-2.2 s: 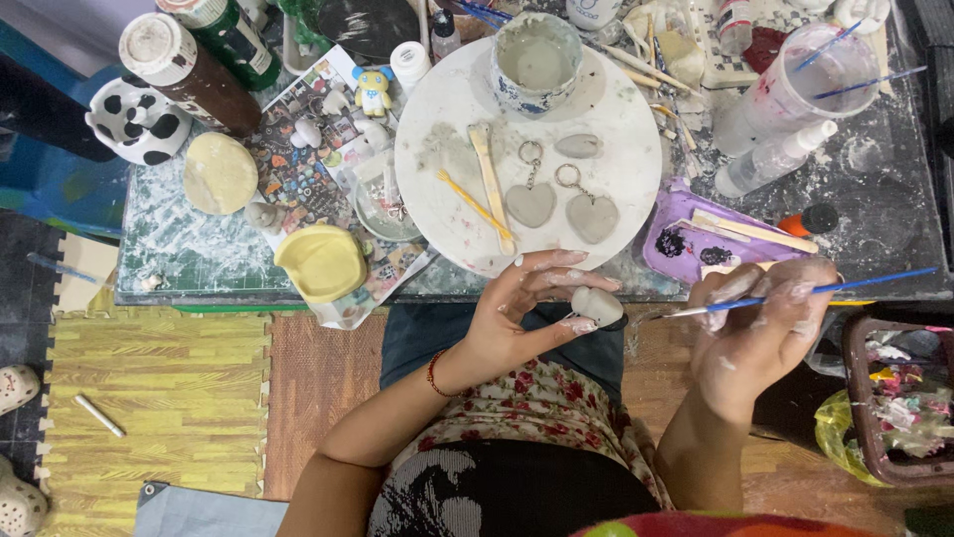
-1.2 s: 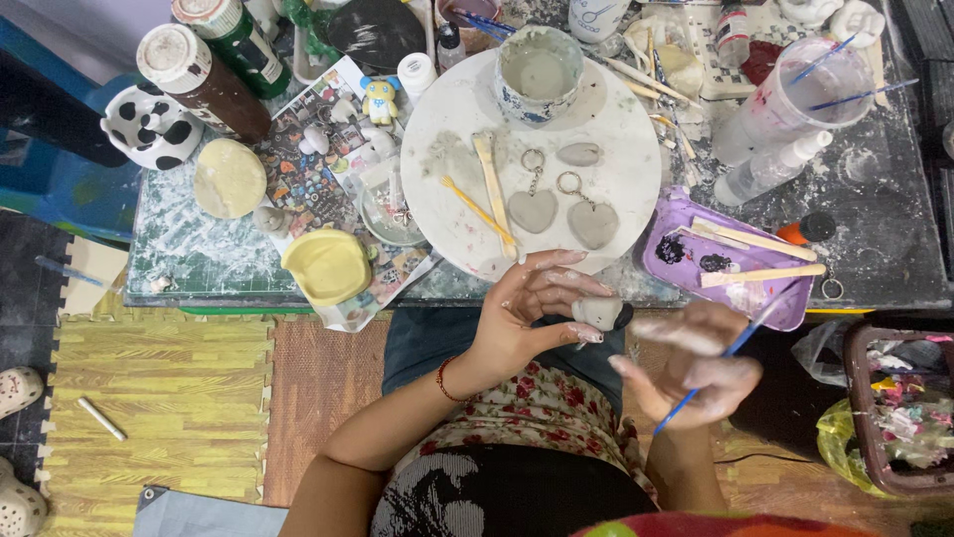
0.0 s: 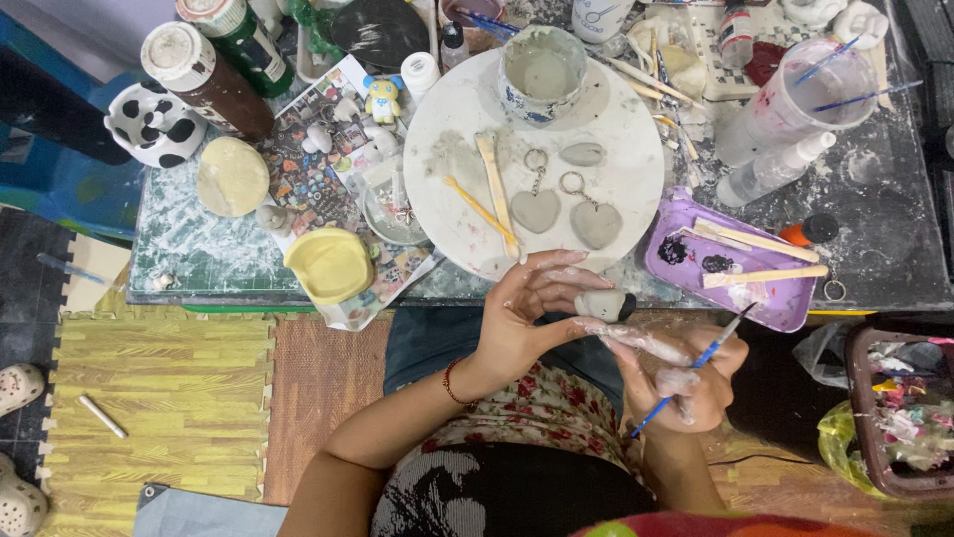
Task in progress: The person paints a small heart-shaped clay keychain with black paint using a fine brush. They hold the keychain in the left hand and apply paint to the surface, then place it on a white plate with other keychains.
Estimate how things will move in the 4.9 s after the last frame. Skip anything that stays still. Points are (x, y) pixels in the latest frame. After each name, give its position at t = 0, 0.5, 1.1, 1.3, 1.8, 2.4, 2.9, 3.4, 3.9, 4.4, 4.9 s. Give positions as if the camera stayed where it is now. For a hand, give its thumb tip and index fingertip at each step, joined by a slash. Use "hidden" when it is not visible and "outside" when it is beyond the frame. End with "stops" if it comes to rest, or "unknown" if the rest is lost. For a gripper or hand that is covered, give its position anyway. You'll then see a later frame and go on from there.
fine blue paintbrush: (693, 368) (727, 380) (696, 393) (697, 389) (718, 380) (707, 380) (713, 379) (731, 380) (759, 366) (757, 365) (765, 385)
left hand: (590, 328)/(580, 256) (593, 327)/(588, 262) (594, 331)/(592, 264) (597, 331)/(593, 264) (600, 327)/(596, 264) (598, 330)/(591, 262) (600, 332)/(592, 264) (596, 330)/(590, 263) (598, 323)/(588, 259) (603, 323)/(601, 261) (597, 309)/(619, 270)
right hand: (607, 336)/(662, 387) (646, 340)/(689, 384) (622, 346)/(663, 394) (622, 341)/(662, 394) (630, 345)/(689, 385) (621, 343)/(675, 389) (629, 339)/(675, 380) (647, 347)/(700, 390) (689, 352)/(739, 374) (684, 361)/(734, 375) (698, 355)/(731, 388)

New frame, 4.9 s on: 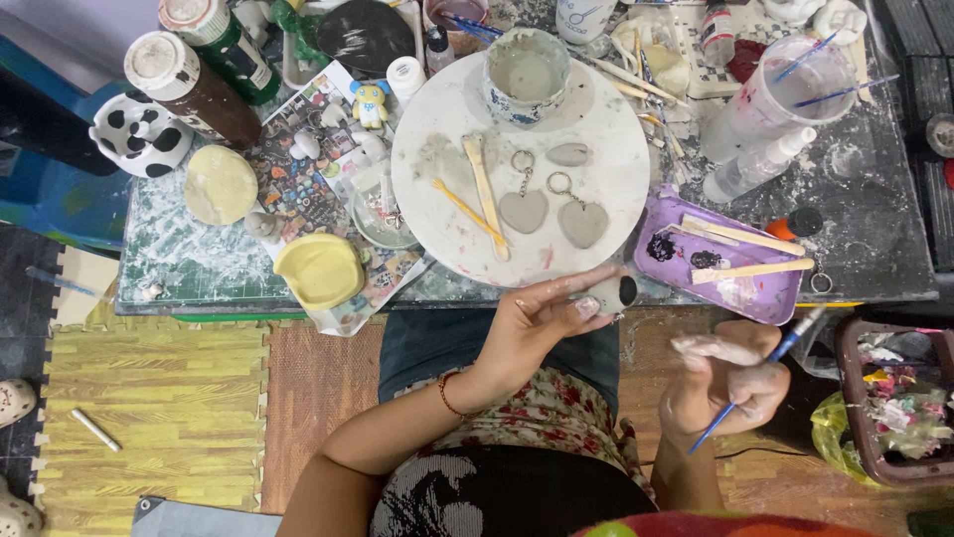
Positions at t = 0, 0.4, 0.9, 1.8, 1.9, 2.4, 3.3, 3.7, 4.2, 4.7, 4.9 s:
gray clay heart keychain with black paint: (611, 294) (610, 300) (609, 311) (612, 333) (612, 338) (604, 346) (598, 333) (598, 327) stops
fine blue paintbrush: (757, 379) (778, 394) (699, 357) (710, 373) (708, 369) (723, 383) (707, 382) (708, 385) (708, 382) (736, 380) (748, 374)
left hand: (589, 307)/(610, 268) (598, 326)/(598, 257) (608, 338)/(590, 264) (592, 353)/(582, 260) (593, 353)/(579, 259) (584, 359)/(566, 283) (579, 343)/(557, 277) stops
right hand: (691, 351)/(724, 383) (698, 368)/(730, 394) (606, 338)/(675, 357) (611, 348)/(666, 373) (610, 361)/(675, 379) (603, 370)/(681, 383) (606, 353)/(666, 376) (607, 349)/(667, 382) (605, 345)/(660, 383) (636, 350)/(695, 381) (646, 351)/(709, 383)

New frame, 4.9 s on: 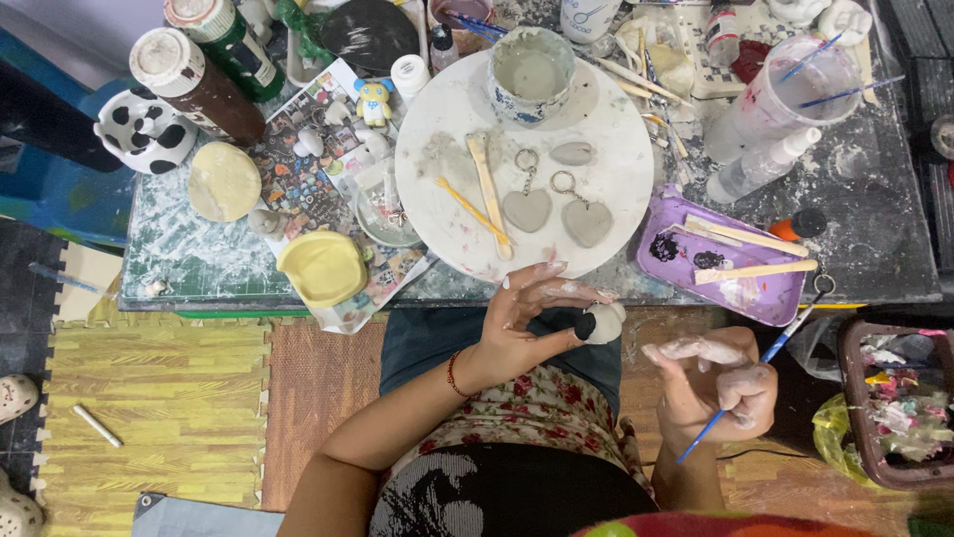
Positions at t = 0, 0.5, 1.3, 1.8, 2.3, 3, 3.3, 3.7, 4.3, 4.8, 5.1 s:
gray clay heart keychain with black paint: (599, 324) (601, 318) (607, 331) (610, 329) (606, 326) (607, 325) (607, 323) (612, 323) (610, 322) (637, 285) (634, 272)
fine blue paintbrush: (750, 374) (701, 355) (668, 341) (686, 349) (684, 350) (683, 350) (683, 348) (691, 348) (706, 350) (797, 307) (761, 294)
left hand: (579, 339)/(559, 271) (585, 341)/(567, 270) (588, 353)/(593, 279) (583, 342)/(599, 313) (569, 357)/(571, 273) (571, 319)/(555, 249) (553, 295)/(535, 245) (581, 345)/(593, 306) (585, 330)/(603, 314) (622, 312)/(638, 268) (618, 295)/(631, 251)
right hand: (647, 351)/(711, 383) (649, 315)/(685, 352) (599, 349)/(623, 312) (604, 348)/(637, 316) (600, 349)/(634, 314) (599, 347)/(635, 317) (600, 344)/(633, 314) (604, 342)/(638, 313) (611, 349)/(649, 313) (763, 275)/(766, 275) (743, 272)/(727, 275)

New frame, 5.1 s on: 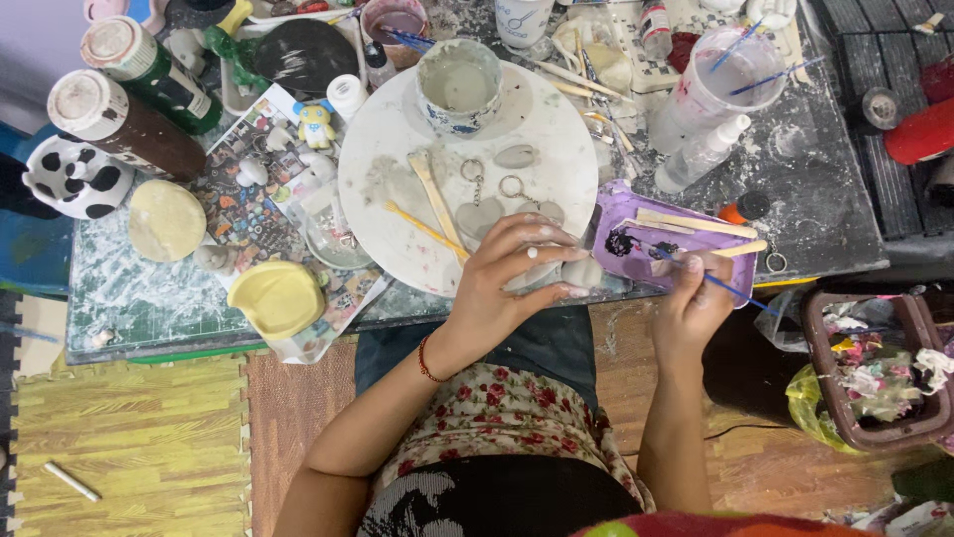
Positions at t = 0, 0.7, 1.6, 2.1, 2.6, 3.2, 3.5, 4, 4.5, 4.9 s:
fine blue paintbrush: (713, 279) (686, 279) (677, 282) (681, 283) (693, 379) (687, 385) (681, 387) (713, 323) (744, 331) (687, 277)
left hand: (570, 295)/(575, 252) (568, 289)/(575, 251) (569, 289)/(573, 250) (568, 291)/(572, 252) (561, 298)/(569, 268) (555, 297)/(558, 274) (552, 294)/(556, 274) (554, 302)/(558, 278) (557, 297)/(563, 269) (563, 300)/(574, 271)
right hand: (693, 259)/(680, 264) (671, 260)/(659, 266) (661, 260)/(651, 264) (666, 265)/(654, 267) (684, 365)/(689, 344) (672, 365)/(659, 350) (660, 367)/(643, 343) (712, 319)/(691, 314) (743, 321)/(720, 308) (669, 260)/(666, 259)

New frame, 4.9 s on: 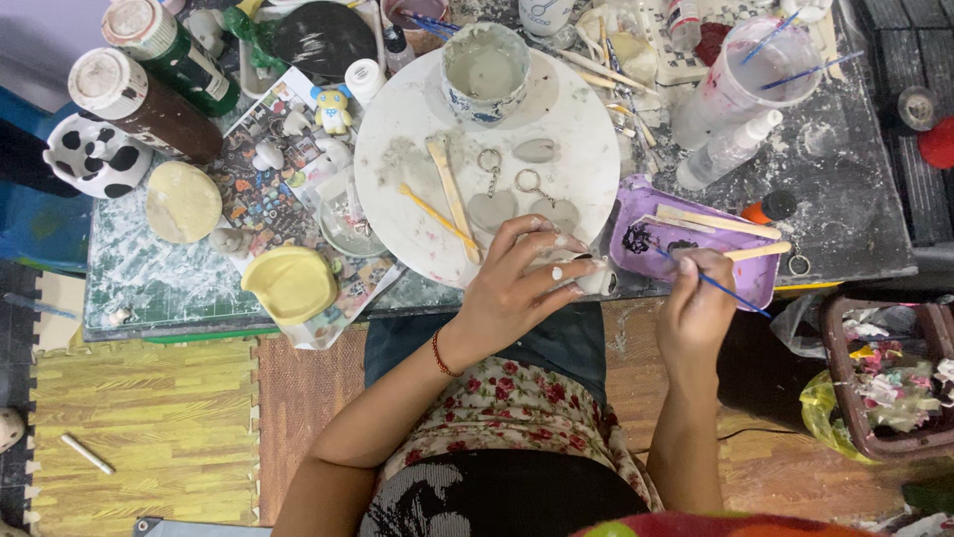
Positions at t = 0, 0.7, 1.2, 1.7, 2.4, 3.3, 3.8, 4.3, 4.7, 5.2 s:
fine blue paintbrush: (707, 277) (701, 261) (725, 391) (685, 382) (683, 384) (688, 382) (725, 287) (704, 280) (695, 276) (694, 275)
right hand: (689, 259)/(685, 258) (689, 247)/(678, 259) (729, 371)/(723, 352) (677, 366)/(673, 343) (671, 366)/(667, 344) (677, 362)/(666, 337) (707, 267)/(702, 264) (685, 262)/(681, 265) (680, 258)/(672, 258) (677, 258)/(671, 261)

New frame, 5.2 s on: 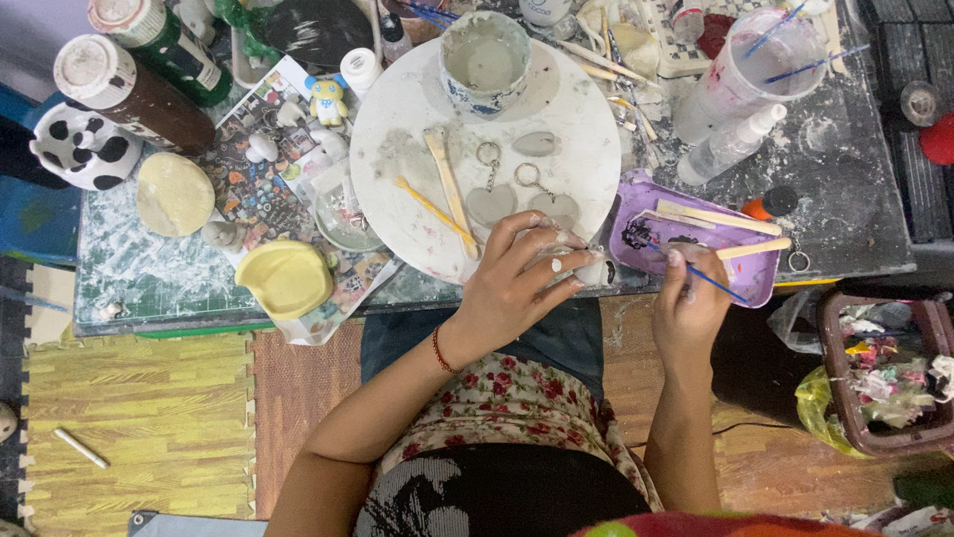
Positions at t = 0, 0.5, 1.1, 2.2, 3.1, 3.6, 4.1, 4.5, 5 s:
gray clay heart keychain with black paint: (593, 268) (549, 248) (344, 239) (658, 198) (650, 234) (648, 240) (653, 239) (651, 239) (664, 271)
fine blue paintbrush: (693, 270) (695, 171) (464, 22) (873, 59) (700, 283) (690, 285) (699, 285) (704, 288) (717, 296)
left hand: (579, 288)/(588, 258) (550, 275)/(540, 232) (371, 268)/(330, 231) (653, 227)/(657, 178) (638, 254)/(646, 214) (635, 258)/(651, 221) (639, 257)/(652, 220) (639, 256)/(649, 219) (651, 287)/(668, 266)
right hand: (676, 253)/(670, 255) (661, 158)/(684, 175) (445, 16)/(461, 28) (870, 58)/(878, 61) (688, 270)/(690, 271) (680, 271)/(684, 272) (691, 272)/(689, 268) (699, 276)/(695, 271) (702, 280)/(699, 275)

